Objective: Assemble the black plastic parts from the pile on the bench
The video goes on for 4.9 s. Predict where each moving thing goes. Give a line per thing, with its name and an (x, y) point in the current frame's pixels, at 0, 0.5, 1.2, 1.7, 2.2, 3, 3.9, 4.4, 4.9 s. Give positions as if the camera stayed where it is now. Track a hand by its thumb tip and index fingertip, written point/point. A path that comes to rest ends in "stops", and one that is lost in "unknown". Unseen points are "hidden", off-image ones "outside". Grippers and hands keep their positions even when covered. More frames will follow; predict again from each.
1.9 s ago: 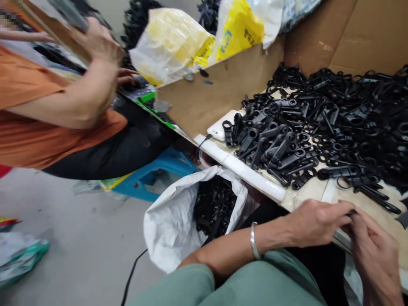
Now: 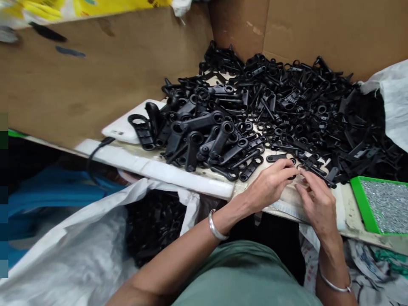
black plastic link arm: (282, 161) (282, 170) (287, 182) (285, 182) (268, 187) (279, 200) (199, 119) stops
small black plastic bushing: (298, 172) (294, 195) (310, 189) (301, 196) (298, 195) (292, 193) hidden hidden hidden
black plastic link arm: (279, 158) (279, 158) (279, 158) (279, 158) (279, 158) (279, 158) (270, 160) (286, 163) (255, 165)
left hand: (289, 177)/(300, 173) (293, 204)/(298, 189) (274, 190)/(287, 176) (288, 184)/(286, 169) (282, 193)/(285, 170) (291, 207)/(294, 190) (224, 140)/(238, 122) (243, 142)/(246, 128) (250, 166)/(257, 156)
right hand: (300, 184)/(299, 170) (297, 198)/(298, 189) (305, 195)/(309, 182) (297, 202)/(306, 189) unknown

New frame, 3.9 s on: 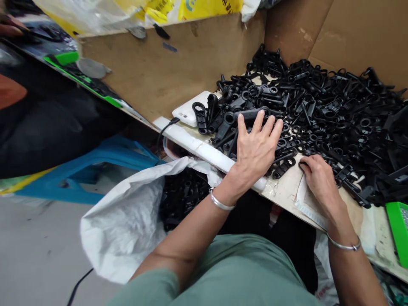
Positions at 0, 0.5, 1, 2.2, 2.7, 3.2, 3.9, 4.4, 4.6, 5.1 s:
black plastic link arm: (302, 164) (324, 170) (293, 165) (284, 153) (289, 155) (305, 165) (315, 179) (298, 185) hidden hidden
small black plastic bushing: hidden hidden hidden (310, 185) (314, 187) (326, 173) (324, 174) (302, 183) hidden hidden
left hand: (271, 137)/(284, 123) (286, 142)/(291, 130) (294, 166)/(298, 158) (287, 156)/(291, 146) (294, 164)/(297, 149) (307, 179)/(312, 155) (321, 188)/(331, 175) (298, 187)/(305, 177) (273, 147)/(278, 131) (286, 142)/(289, 123)
right hand: (304, 164)/(298, 162) (327, 191)/(321, 187) (306, 172)/(301, 169) (317, 187)/(305, 182) (315, 188)/(311, 185) (326, 181)/(327, 168) (324, 185)/(324, 172) (308, 185)/(299, 179) (332, 184)/(333, 174) (371, 184)/(375, 172)

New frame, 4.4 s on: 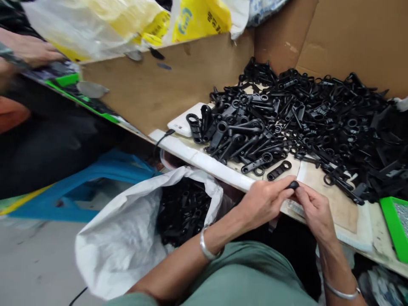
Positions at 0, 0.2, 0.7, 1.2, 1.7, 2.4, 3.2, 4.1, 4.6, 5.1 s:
black plastic link arm: hidden hidden hidden (296, 180) (295, 180) (299, 181) (302, 187) (302, 194) hidden hidden
small black plastic bushing: hidden hidden hidden hidden (319, 161) (306, 176) (308, 182) (305, 193) hidden hidden
black plastic link arm: hidden hidden hidden hidden (305, 163) (305, 163) (305, 163) (305, 163) (303, 159) (311, 179)
left hand: (290, 188)/(297, 178) (263, 151)/(267, 136) (275, 146)/(277, 127) (302, 186)/(303, 175) (302, 185)/(305, 170) (302, 191)/(311, 171) (304, 198)/(312, 183) (302, 201)/(306, 191) (264, 145)/(272, 141) (275, 159)/(280, 145)
right hand: (300, 185)/(293, 180) (325, 183)/(325, 173) (361, 180)/(364, 168) (308, 151)/(300, 148) (316, 164)/(317, 154) (306, 182)/(306, 173) (306, 186)/(307, 180) (301, 197)/(292, 200) (314, 163)/(308, 161) (310, 184)/(316, 167)

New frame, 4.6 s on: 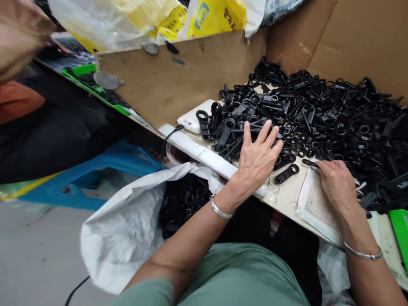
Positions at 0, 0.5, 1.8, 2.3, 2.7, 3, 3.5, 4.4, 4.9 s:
black plastic link arm: (312, 164) (320, 186) (299, 193) (296, 191) (298, 192) (297, 192) (298, 191) (310, 202) hidden
small black plastic bushing: hidden hidden (313, 156) (315, 180) (317, 188) (314, 184) (314, 189) (314, 201) hidden
left hand: (274, 147)/(282, 144) (284, 162)/(290, 148) (309, 200)/(308, 185) (305, 198)/(302, 179) (307, 201)/(306, 183) (307, 202)/(306, 183) (308, 203)/(310, 185) (310, 206)/(314, 200) (290, 189)/(297, 177)
right hand: (323, 169)/(316, 166) (319, 191)/(325, 174) (316, 161)/(309, 156) (317, 180)/(313, 174) (322, 188)/(313, 183) (320, 183)/(311, 176) (314, 193)/(313, 183) (312, 204)/(306, 194) (329, 177)/(326, 170)

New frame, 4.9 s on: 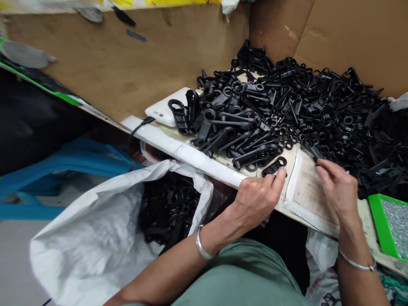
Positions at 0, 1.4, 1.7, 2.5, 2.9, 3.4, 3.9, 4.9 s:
black plastic link arm: (314, 154) (285, 187) (285, 190) (286, 187) (286, 189) (293, 193) (293, 187) hidden
small black plastic bushing: hidden hidden (305, 187) (303, 189) (291, 184) (296, 192) (295, 187) hidden
left hand: (276, 182)/(283, 169) (294, 199)/(297, 187) (297, 206)/(297, 189) (296, 203)/(298, 183) (292, 202)/(302, 183) (297, 201)/(300, 189) (292, 194)/(293, 178) (295, 187)/(297, 178)
right hand: (315, 168)/(312, 161) (291, 148)/(291, 151) (308, 182)/(307, 186) (304, 193)/(303, 182) (294, 191)/(291, 180) (300, 198)/(297, 187) (294, 189)/(286, 183) (296, 190)/(292, 188)

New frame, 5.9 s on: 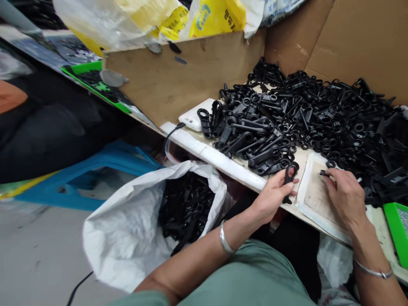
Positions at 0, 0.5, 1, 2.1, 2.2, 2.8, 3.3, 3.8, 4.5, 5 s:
black plastic link arm: (289, 181) (284, 168) (297, 183) (309, 195) (315, 201) hidden hidden hidden hidden hidden
small black plastic bushing: (324, 173) (325, 188) (315, 181) (314, 194) (319, 200) hidden hidden hidden hidden hidden
small black plastic bushing: hidden hidden hidden hidden hidden hidden hidden hidden (397, 227) (368, 212)
left hand: (297, 186)/(299, 173) (291, 167)/(292, 159) (308, 188)/(308, 174) (313, 202)/(316, 190) (315, 205)/(319, 188) (275, 153)/(280, 139) (275, 150)/(279, 138) (280, 156)/(284, 146) (352, 194)/(348, 195) (349, 209)/(345, 197)
right hand: (324, 178)/(320, 174) (325, 191)/(320, 185) (316, 186)/(317, 175) (317, 201)/(312, 189) (316, 202)/(306, 193) (308, 152)/(304, 146) (309, 155)/(307, 151) (304, 156)/(300, 154) (398, 229)/(406, 222) (367, 218)/(373, 207)

